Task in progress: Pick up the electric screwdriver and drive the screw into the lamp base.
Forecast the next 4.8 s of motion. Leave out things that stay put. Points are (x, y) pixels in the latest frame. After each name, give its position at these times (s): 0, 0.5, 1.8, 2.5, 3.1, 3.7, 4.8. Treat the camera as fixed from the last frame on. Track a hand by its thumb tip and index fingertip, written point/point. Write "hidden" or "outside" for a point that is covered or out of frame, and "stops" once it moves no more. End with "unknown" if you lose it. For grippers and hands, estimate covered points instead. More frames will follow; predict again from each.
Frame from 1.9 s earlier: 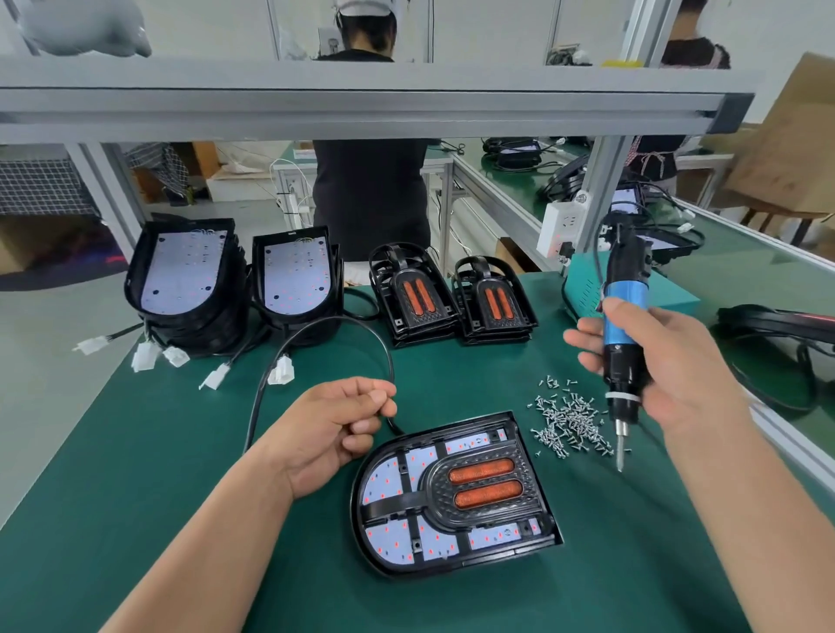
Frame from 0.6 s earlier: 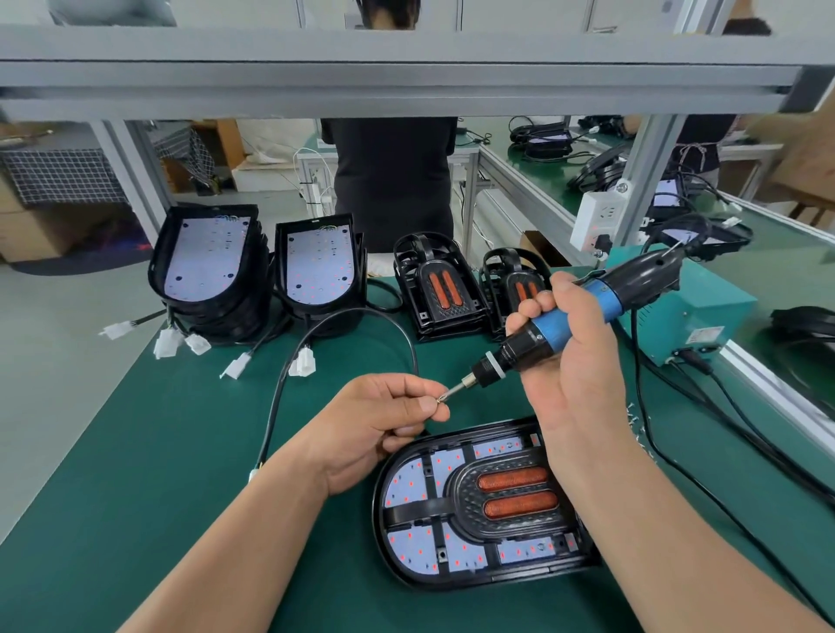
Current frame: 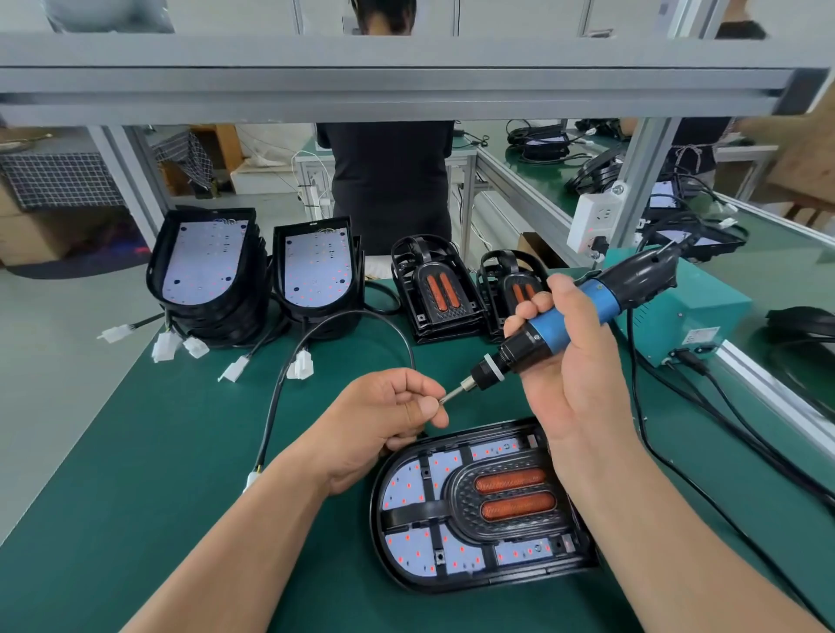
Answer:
blue and black electric screwdriver: (571, 317) (572, 330) (667, 322) (645, 321) (592, 311) (639, 315) (588, 326)
small silver screw: (440, 402) (444, 405) (523, 429) (522, 434) (520, 436) (520, 431) hidden
left hand: (434, 407)/(437, 400) (435, 401)/(447, 402) (451, 446)/(442, 448) (452, 445)/(442, 449) (452, 446)/(442, 457) (453, 448)/(446, 455) (422, 405)/(440, 405)
right hand: (547, 281)/(547, 293) (565, 285)/(550, 300) (640, 287)/(638, 289) (601, 295)/(602, 280) (538, 306)/(553, 291) (603, 299)/(591, 269) (570, 286)/(569, 289)

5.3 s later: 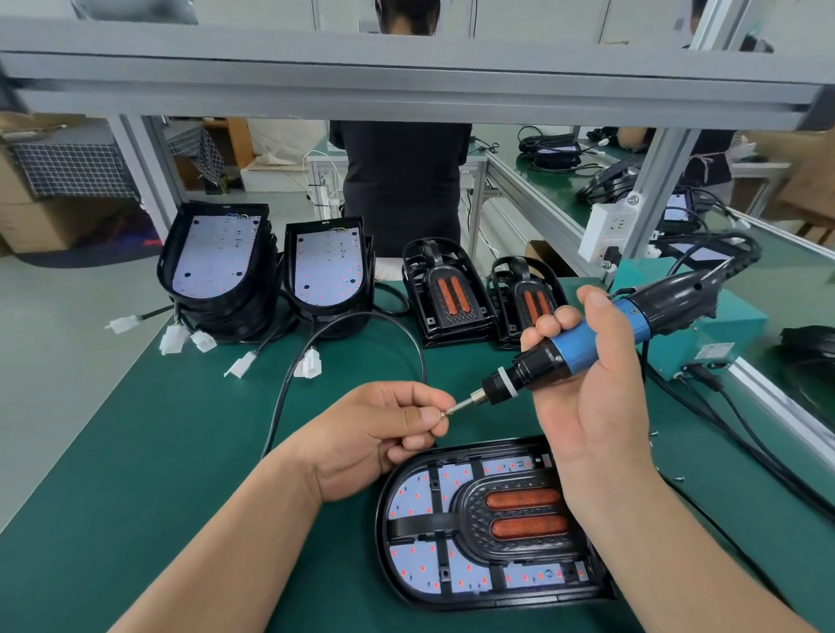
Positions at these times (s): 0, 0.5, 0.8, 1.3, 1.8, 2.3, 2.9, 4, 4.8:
blue and black electric screwdriver: (595, 337) (595, 337) (592, 338) (593, 340) (594, 334) (592, 343) (594, 348) (534, 384) (511, 365)
small silver screw: (444, 415) (443, 417) (442, 417) (440, 408) (441, 411) (440, 408) (440, 464) (438, 482) (437, 477)
left hand: (439, 424)/(452, 413) (440, 425)/(449, 414) (442, 426)/(447, 416) (438, 413)/(449, 409) (440, 419)/(447, 408) (438, 414)/(444, 409) (426, 446)/(437, 449) (428, 458)/(444, 455) (430, 455)/(440, 459)
right hand: (578, 296)/(578, 301) (579, 297)/(578, 300) (585, 294)/(573, 304) (606, 298)/(582, 305) (601, 293)/(581, 298) (596, 305)/(576, 313) (570, 314)/(567, 305) (491, 371)/(483, 354) (453, 383)/(463, 353)

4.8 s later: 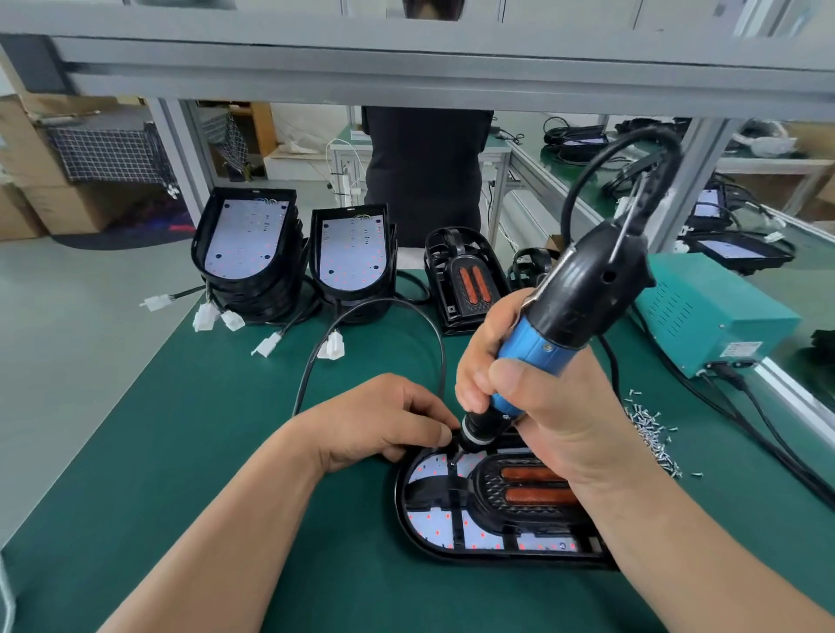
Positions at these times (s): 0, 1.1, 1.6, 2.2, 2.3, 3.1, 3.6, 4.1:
blue and black electric screwdriver: (535, 350) (620, 334) (611, 336) (609, 336) (610, 336) (591, 325) stops
left hand: (448, 438)/(458, 442) (420, 383)/(436, 381) (417, 382)/(436, 378) (424, 364)/(427, 384) (425, 365)/(431, 387) (429, 397)/(443, 385) (435, 404)/(446, 391) (436, 407)/(445, 391)
right hand: (477, 366)/(488, 336) (593, 307)/(596, 284) (587, 308)/(591, 286) (583, 310)/(588, 289) (584, 310)/(588, 289) (570, 293)/(579, 283) stops

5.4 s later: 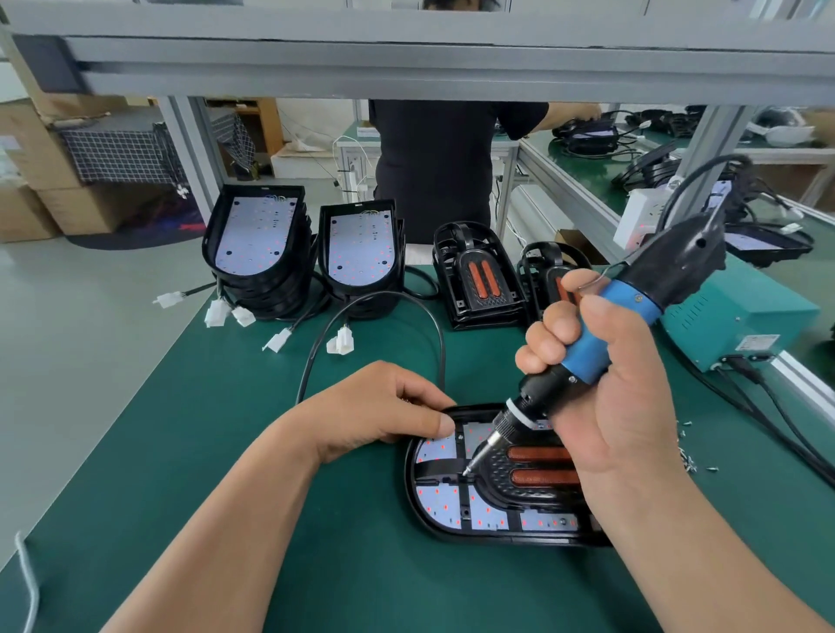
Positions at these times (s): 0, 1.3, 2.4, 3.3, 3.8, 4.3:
blue and black electric screwdriver: (608, 333) (556, 383) (613, 341) (605, 340) (610, 327) (628, 323)
small silver screw: (465, 474) (466, 517) stops
left hand: (449, 429)/(458, 415) (444, 428)/(451, 426) (407, 391)/(435, 380) (428, 379)/(443, 388) (435, 377)/(446, 380) (445, 394)/(450, 385)
right hand: (571, 307)/(564, 288) (490, 415)/(496, 373) (577, 323)/(569, 292) (571, 320)/(561, 292) (594, 288)/(582, 278) (636, 281)/(616, 279)

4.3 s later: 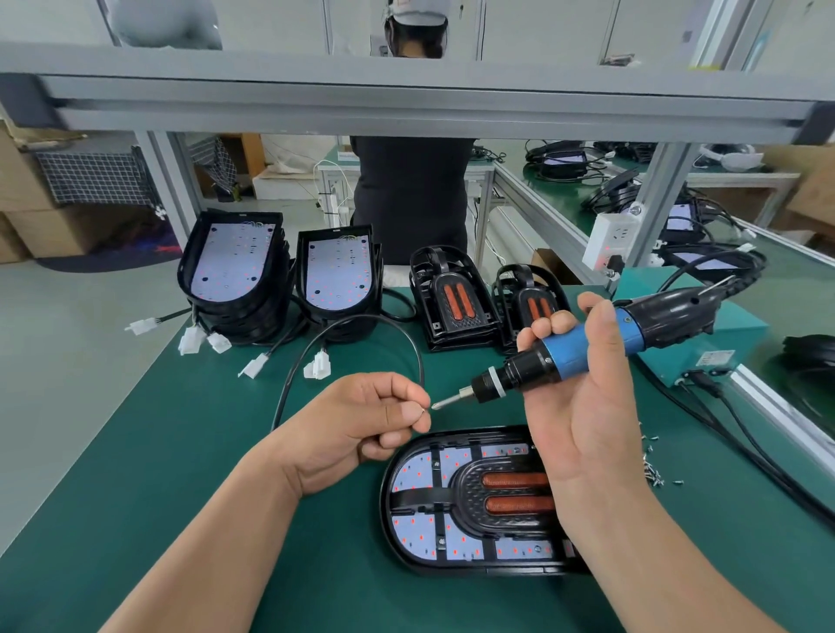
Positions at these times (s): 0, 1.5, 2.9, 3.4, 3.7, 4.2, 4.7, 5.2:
blue and black electric screwdriver: (588, 345) (583, 346) (577, 342) (577, 336) (572, 340) (579, 343) (638, 334) (744, 384)
small silver screw: (427, 410) (429, 414) (428, 412) (426, 416) (427, 411) (429, 405) (473, 401) (567, 514)
left hand: (420, 417)/(424, 407) (424, 419)/(432, 409) (423, 418)/(429, 404) (422, 419)/(430, 408) (421, 415)/(427, 402) (420, 399)/(434, 399) (439, 424)/(438, 431) (439, 436)/(431, 437)
right hand: (593, 305)/(576, 303) (587, 307)/(572, 306) (563, 314)/(564, 305) (558, 310)/(563, 295) (564, 312)/(556, 316) (578, 313)/(561, 318) (626, 300)/(615, 307) (715, 353)/(696, 339)

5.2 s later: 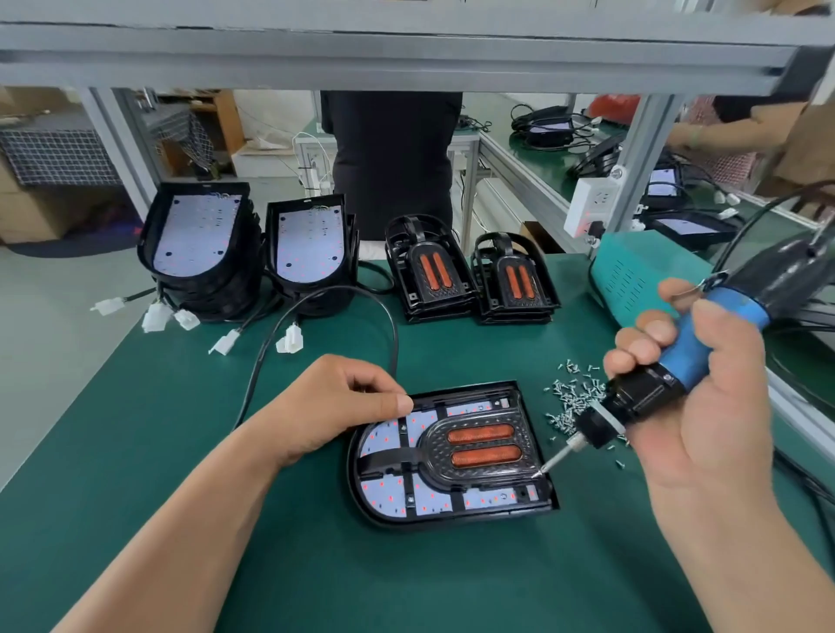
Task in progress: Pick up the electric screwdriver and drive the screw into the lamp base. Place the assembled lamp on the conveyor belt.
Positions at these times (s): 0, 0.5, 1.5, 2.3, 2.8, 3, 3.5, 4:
blue and black electric screwdriver: (711, 339) (682, 355) (661, 375) (759, 326) (726, 349) (695, 373) (682, 385) hidden
small silver screw: (536, 475) (527, 486) (522, 495) hidden hidden hidden hidden hidden
left hand: (410, 404)/(404, 406) (409, 403)/(403, 407) (412, 402)/(400, 409) (411, 406)/(405, 410) (400, 406)/(395, 410) (401, 407)/(396, 410) (344, 326)/(347, 347) (278, 348)/(252, 380)
right hand: (684, 309)/(665, 296) (643, 329)/(640, 306) (590, 378)/(614, 342) (771, 283)/(718, 284) (677, 342)/(695, 340) (669, 381)/(689, 375) (662, 398)/(676, 366) (591, 360)/(572, 338)

